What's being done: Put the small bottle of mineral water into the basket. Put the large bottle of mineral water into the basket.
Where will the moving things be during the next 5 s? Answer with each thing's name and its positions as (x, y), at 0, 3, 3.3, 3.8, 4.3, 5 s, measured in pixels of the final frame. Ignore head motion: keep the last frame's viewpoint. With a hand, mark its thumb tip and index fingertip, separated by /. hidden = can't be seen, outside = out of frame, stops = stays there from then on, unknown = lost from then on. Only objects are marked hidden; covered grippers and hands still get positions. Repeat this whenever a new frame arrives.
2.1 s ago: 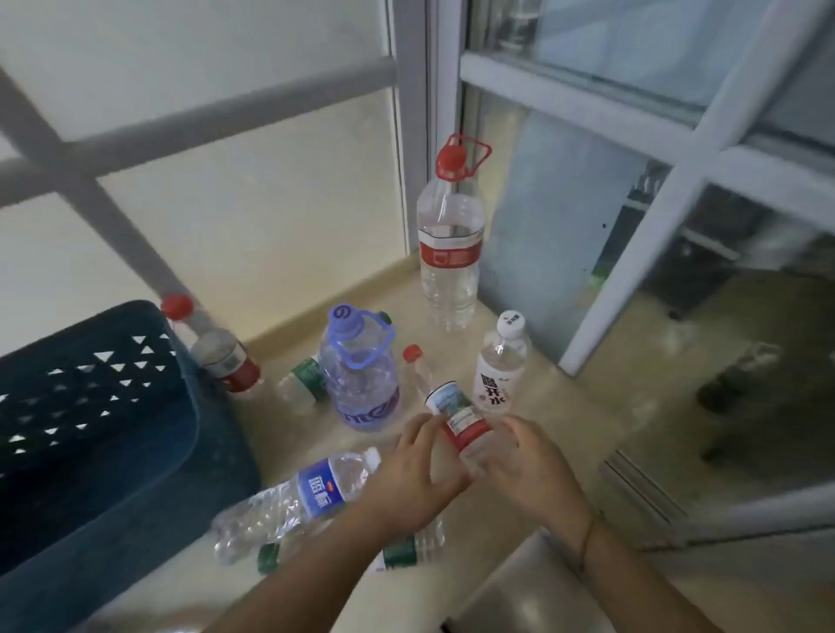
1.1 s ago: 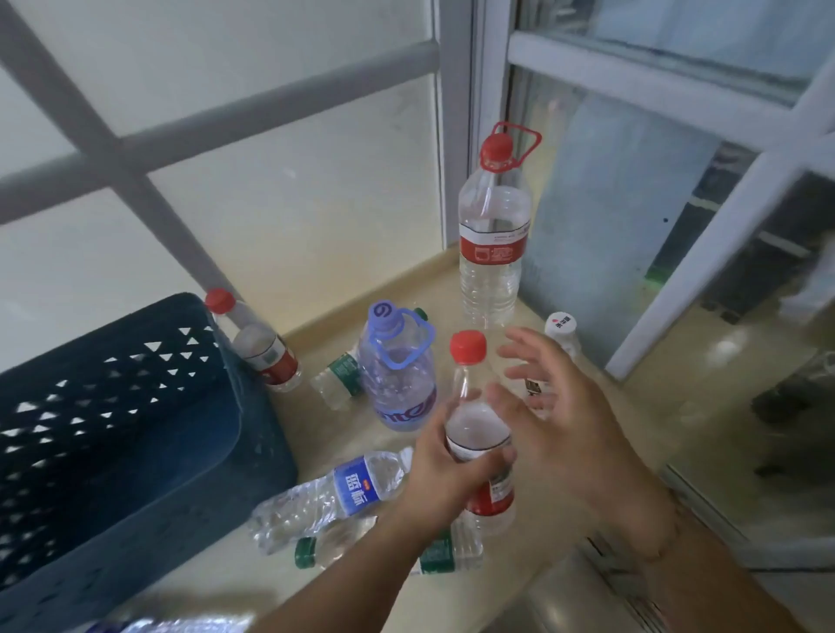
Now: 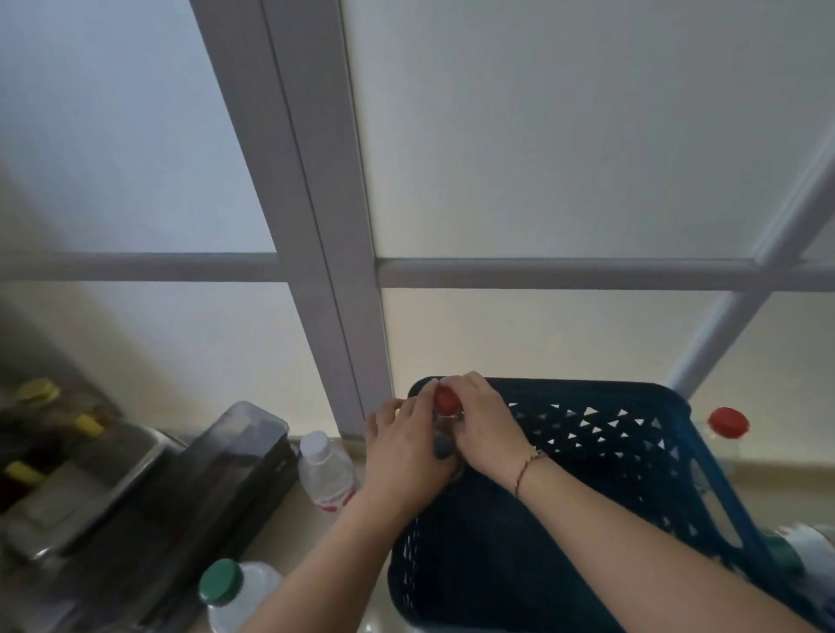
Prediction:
large water bottle with red cap and handle: hidden outside (688, 410) (655, 428) (643, 440) (627, 443)
left hand: (453, 445)/(436, 376) (751, 467)/(681, 346) (676, 498)/(628, 395) (635, 500)/(610, 422) (628, 507)/(588, 430) outside/(303, 595)
right hand: (446, 417)/(432, 393) outside (728, 318)/(729, 285) (680, 366)/(687, 335) (656, 388)/(663, 352) outside/(365, 586)

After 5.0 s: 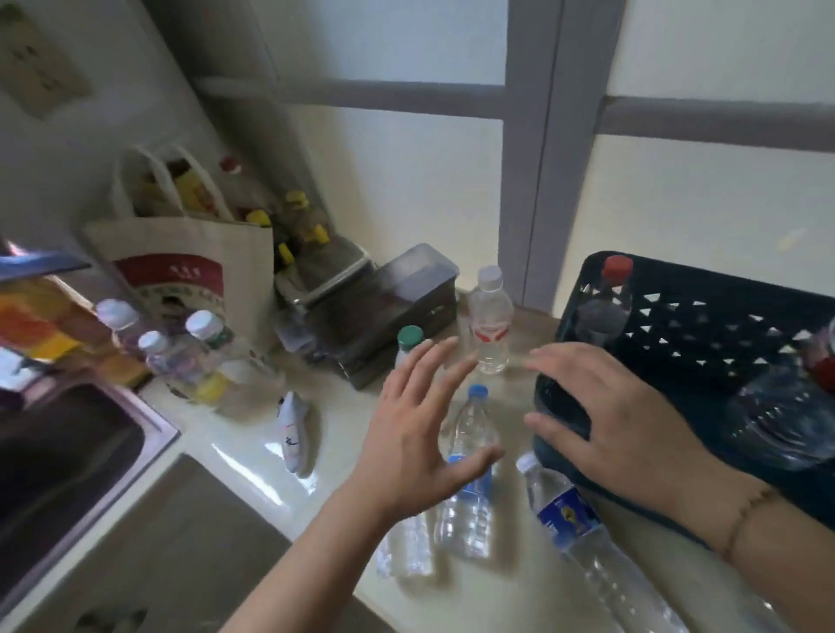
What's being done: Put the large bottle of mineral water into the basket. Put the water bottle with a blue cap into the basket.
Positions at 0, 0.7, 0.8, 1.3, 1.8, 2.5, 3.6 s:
wide water bottle with blue cap and handle: outside outside outside outside outside outside (612, 386)
left hand: (503, 444)/(475, 358) (491, 505)/(466, 409) (595, 502)/(571, 395) outside outside outside (559, 385)/(609, 329)
right hand: (530, 417)/(526, 367) (467, 441)/(465, 374) (585, 438)/(594, 370) outside outside unknown

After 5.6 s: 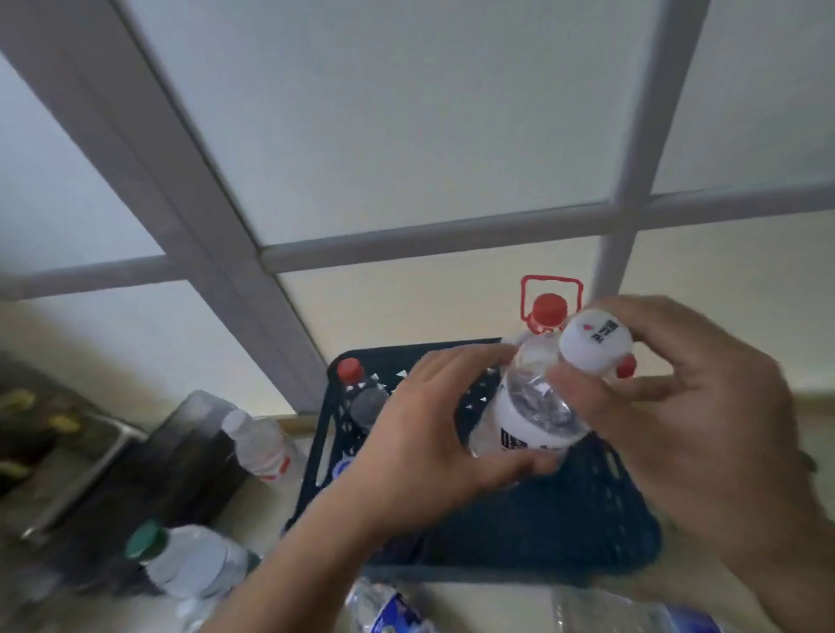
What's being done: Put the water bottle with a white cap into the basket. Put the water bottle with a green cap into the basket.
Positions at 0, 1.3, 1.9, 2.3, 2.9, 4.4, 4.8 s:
white-capped bottle with white label: hidden (414, 408) (583, 521) hidden hidden (588, 518) (588, 518)
green-capped water bottle: (196, 561) (196, 561) (196, 561) (196, 561) (196, 561) (429, 413) (382, 435)

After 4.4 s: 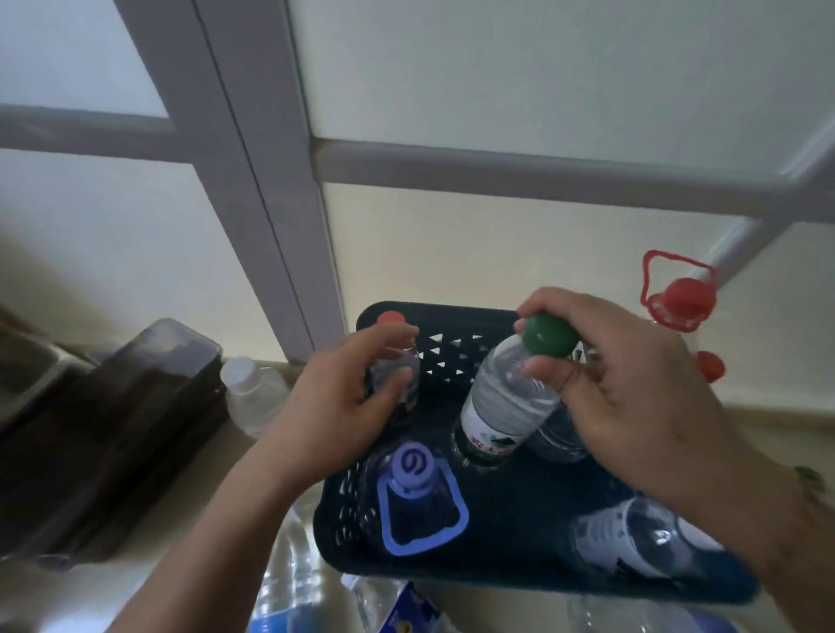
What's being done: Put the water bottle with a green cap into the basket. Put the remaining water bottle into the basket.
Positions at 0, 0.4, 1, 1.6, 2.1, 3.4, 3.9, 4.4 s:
green-capped water bottle: (509, 398) (416, 407) (389, 405) (384, 397) stops
green-capped water bottle: hidden hidden hidden hidden outside outside (804, 621) (703, 406)
left hand: (410, 369)/(420, 328) (367, 385)/(389, 341) (349, 401)/(373, 341) outside outside outside unknown
right hand: (522, 358)/(516, 315) (419, 394)/(398, 365) (368, 405)/(354, 369) (262, 428)/(268, 366) (639, 617)/(622, 542) outside unknown

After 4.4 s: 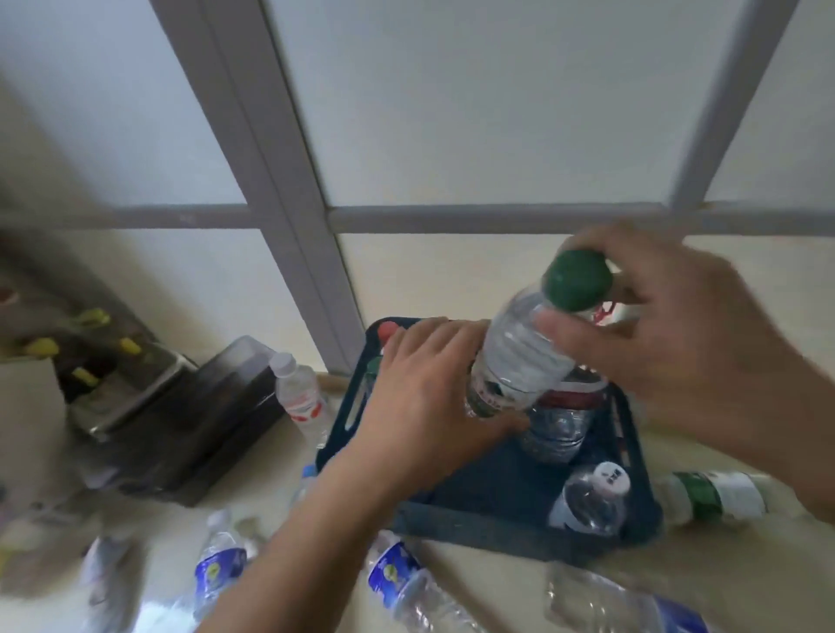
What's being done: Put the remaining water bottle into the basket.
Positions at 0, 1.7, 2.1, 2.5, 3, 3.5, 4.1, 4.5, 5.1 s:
green-capped water bottle: (524, 350) hidden (435, 409) stops
green-capped water bottle: (724, 497) (727, 493) outside outside (488, 402) (475, 424) stops
small red-capped water bottle: (639, 399) (639, 399) (639, 399) (639, 399) (639, 399) (639, 399) (639, 399) (643, 396) outside
left hand: (527, 409)/(500, 318) (749, 516)/(733, 460) outside outside (497, 406)/(480, 363) (466, 405)/(464, 364) (599, 382)/(614, 359) (674, 404)/(675, 374) (834, 331)/(786, 239)
right hand: (541, 299)/(556, 267) outside outside unknown

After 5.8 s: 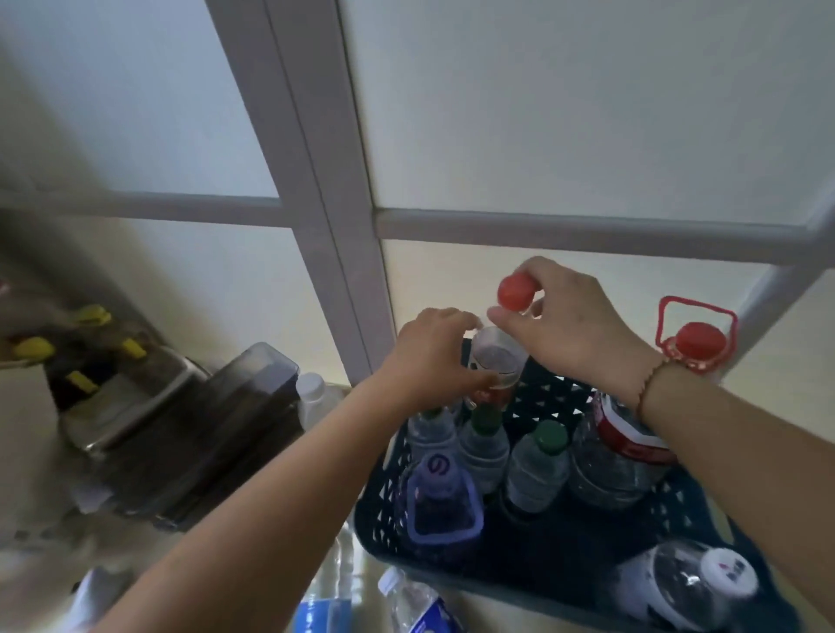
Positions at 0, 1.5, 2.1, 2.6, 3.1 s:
small red-capped water bottle: (498, 355) (486, 389) stops
slim bottle with light blue cap and label: (325, 600) (328, 601) (283, 521) (550, 482) (515, 543)
left hand: (505, 374)/(481, 331) (345, 597)/(305, 530) (358, 558)/(258, 442) (570, 515)/(547, 355) (479, 520)/(513, 429)
right hand: (485, 310)/(502, 289) (378, 395)/(376, 351) (247, 448)/(276, 374) (560, 450)/(562, 374) (490, 536)/(507, 506)

